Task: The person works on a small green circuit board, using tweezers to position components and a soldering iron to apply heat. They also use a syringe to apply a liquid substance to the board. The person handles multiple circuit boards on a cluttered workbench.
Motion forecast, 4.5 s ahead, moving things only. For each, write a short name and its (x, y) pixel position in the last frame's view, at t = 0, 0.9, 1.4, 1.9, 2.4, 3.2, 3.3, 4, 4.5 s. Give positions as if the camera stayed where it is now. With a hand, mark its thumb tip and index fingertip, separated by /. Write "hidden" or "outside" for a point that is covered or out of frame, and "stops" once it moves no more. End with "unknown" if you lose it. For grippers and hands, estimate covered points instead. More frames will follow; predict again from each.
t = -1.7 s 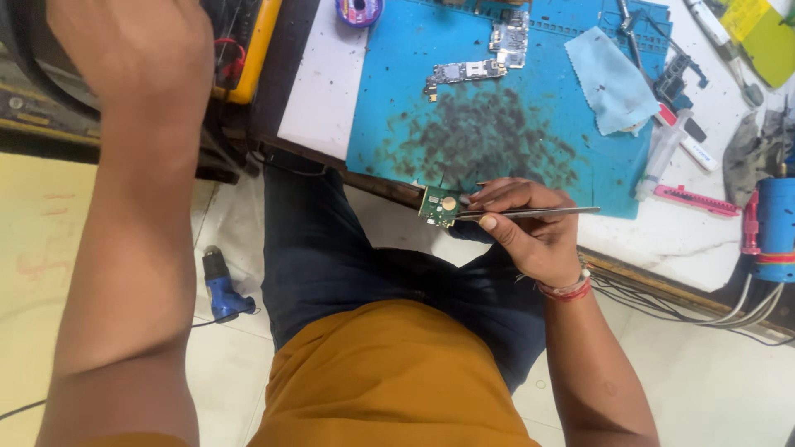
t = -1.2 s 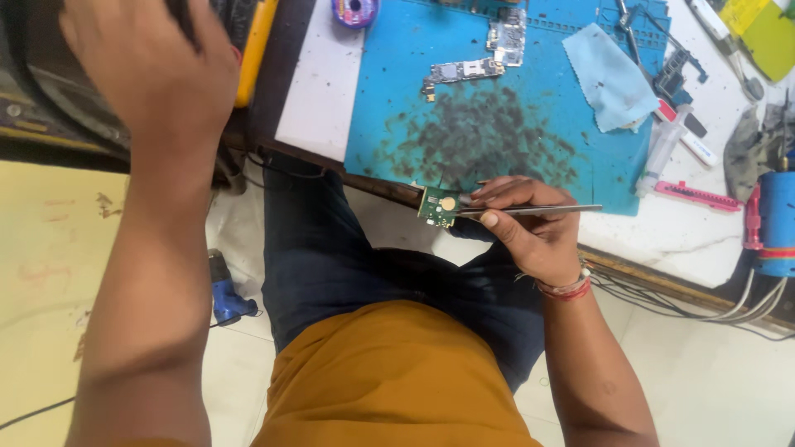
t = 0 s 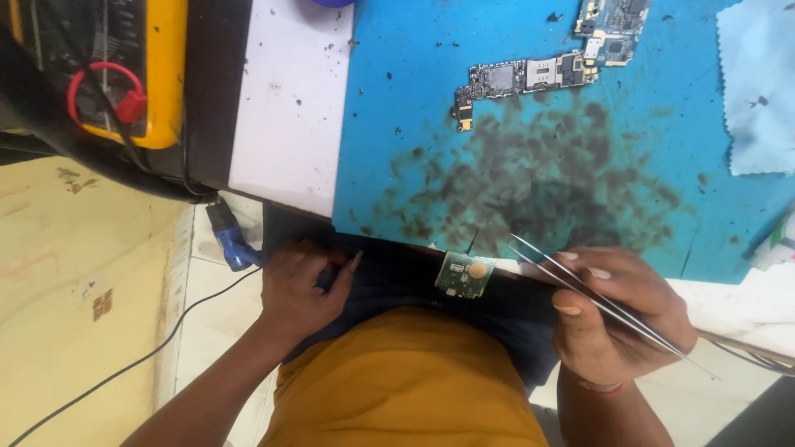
green circuit board: (465, 274) (465, 274) (465, 274) (465, 274) (465, 274) (465, 267) (469, 273) (527, 269) (563, 128)
metal tweezers: (609, 304) (608, 291) (619, 286) (572, 281) (559, 270) (549, 289) (550, 302) (585, 327) (587, 246)
left hand: (350, 262)/(339, 266) (351, 259)/(339, 264) (344, 252)/(336, 251) (282, 193)/(302, 193) (274, 239)/(245, 168) (261, 289)/(266, 202) (328, 278)/(325, 224) (384, 265)/(395, 252) (422, 314)/(420, 300)
right hand: (568, 296)/(596, 273) (567, 279)/(596, 258) (590, 281)/(604, 259) (562, 272)/(558, 254) (544, 256)/(537, 238) (534, 278)/(528, 266) (535, 294)/(530, 280) (586, 324)/(577, 309) (592, 239)/(576, 215)

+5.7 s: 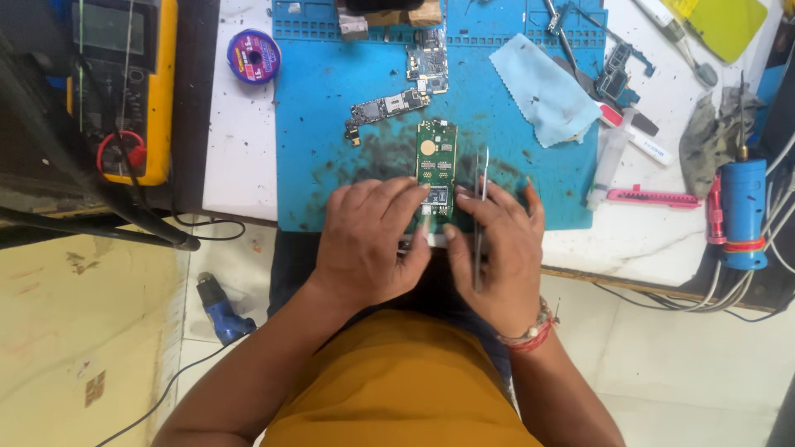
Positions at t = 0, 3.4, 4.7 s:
green circuit board: (436, 171) (443, 173) (448, 199)
metal tweezers: (481, 217) hidden (500, 206)
left hand: (423, 231)/(423, 186) (445, 224)/(422, 172) (468, 247)/(424, 170)
right hand: (451, 228)/(462, 200) outside (455, 220)/(481, 194)

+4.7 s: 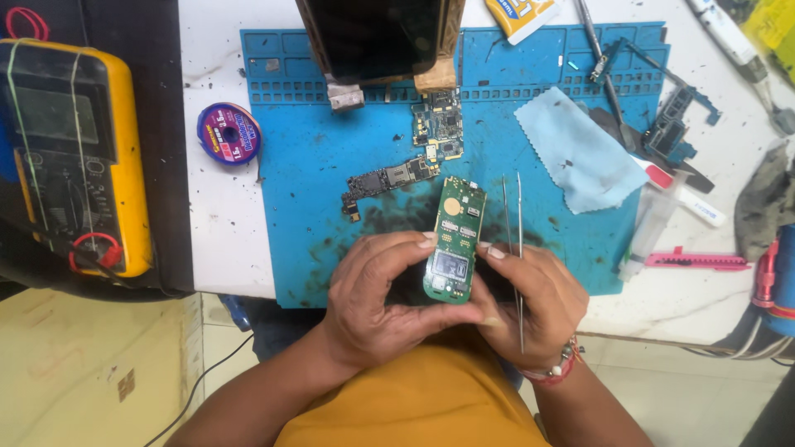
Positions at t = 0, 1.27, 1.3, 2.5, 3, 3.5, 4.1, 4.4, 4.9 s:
metal tweezers: (517, 261) (564, 280) (561, 282) (547, 283) stops
left hand: (477, 322)/(423, 245) (448, 277)/(439, 242) stops
right hand: (463, 269)/(494, 252) (539, 256)/(554, 233) (535, 256)/(550, 234) (515, 255)/(528, 239) stops

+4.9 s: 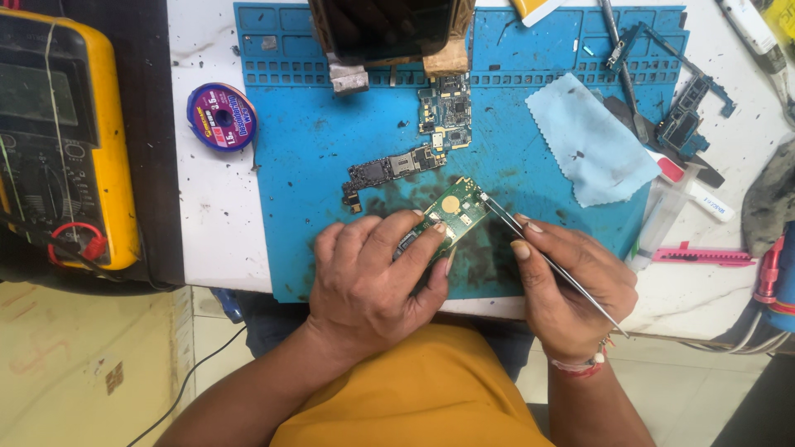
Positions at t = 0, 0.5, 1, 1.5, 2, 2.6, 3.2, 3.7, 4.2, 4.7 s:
green circuit board: (448, 220) (449, 220) (450, 220) (451, 221) (455, 228) (479, 292) (480, 301) (469, 276) (463, 230) (460, 228)
metal tweezers: (555, 266) (558, 268) (556, 268) (555, 269) (580, 266) (561, 298) (561, 305) (613, 288) (581, 281) (549, 280)
left hand: (443, 263)/(437, 227) (444, 262)/(438, 228) (444, 263)/(439, 229) (446, 264)/(439, 229) (445, 267)/(437, 232) (446, 299)/(446, 288) (452, 297)/(452, 290) (438, 295)/(441, 290) (458, 263)/(443, 221) (452, 258)/(436, 212)
right hand: (520, 240)/(530, 225) (525, 242)/(536, 227) (524, 236)/(531, 227) (522, 236)/(529, 230) (555, 240)/(565, 225) (497, 292)/(537, 290) (500, 303)/(536, 304) (588, 290)/(603, 259) (557, 259)/(576, 232) (524, 257)/(538, 239)

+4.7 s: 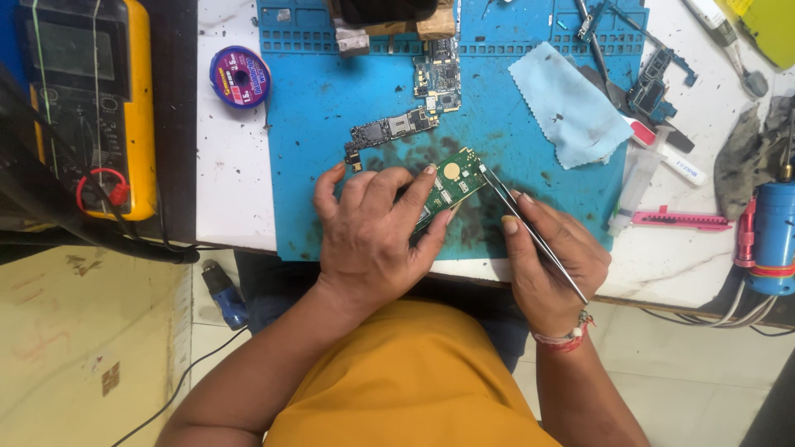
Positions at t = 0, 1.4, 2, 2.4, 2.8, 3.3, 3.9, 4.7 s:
metal tweezers: (534, 235) (571, 231) (560, 233) (550, 231) (451, 188) (439, 176) (464, 215) (475, 199)
long narrow phone logic board: (391, 128) (391, 128) (391, 128) (391, 128) (391, 128) (391, 146) (405, 200) (418, 168)
wide blue-grey phone circuit board: (437, 77) (437, 77) (437, 77) (437, 77) (437, 77) (443, 106) (443, 147) (488, 100)
left hand: (445, 215)/(430, 169) (436, 215)/(423, 189) (12, 244)/(11, 238) outside (11, 278)/(25, 268) (368, 385)/(373, 362) (419, 231)/(417, 209) (427, 263)/(427, 238)
right hand: (511, 215)/(522, 196) (552, 215)/(561, 194) (540, 215)/(548, 196) (532, 216)/(540, 195) (439, 191)/(428, 162) (430, 175)/(418, 157) (435, 223)/(445, 195) (453, 198)/(451, 181)

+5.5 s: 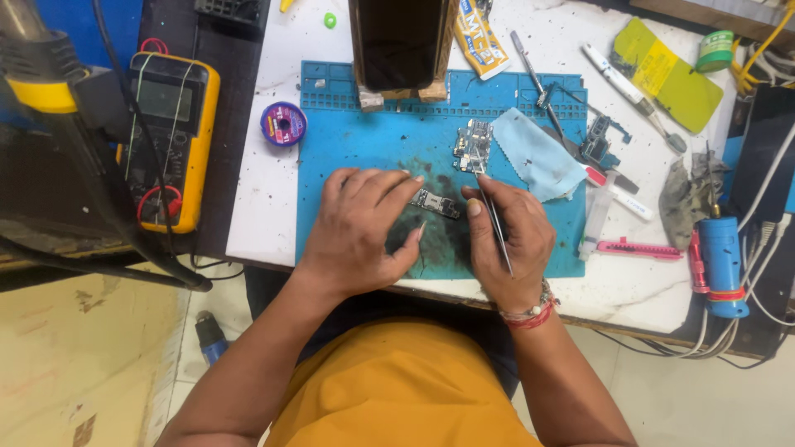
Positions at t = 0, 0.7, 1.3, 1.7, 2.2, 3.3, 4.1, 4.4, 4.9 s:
metal tweezers: (494, 225) (492, 225) (493, 228) (494, 242) (473, 239) (463, 233) (468, 226) (497, 231) (476, 246)
left hand: (415, 230)/(414, 178) (409, 227)/(413, 183) (410, 224)/(418, 178) (416, 220)/(417, 180) (415, 216)/(406, 181) (413, 217)/(397, 183) (400, 195)/(389, 172) (432, 232)/(398, 186) (409, 239)/(403, 201)
right hand: (474, 198)/(482, 178) (469, 212)/(473, 197) (474, 215)/(486, 190) (474, 228)/(477, 209) (452, 226)/(458, 212) (443, 225)/(449, 210) (441, 225)/(446, 207) (480, 226)/(490, 194) (460, 242)/(467, 220)

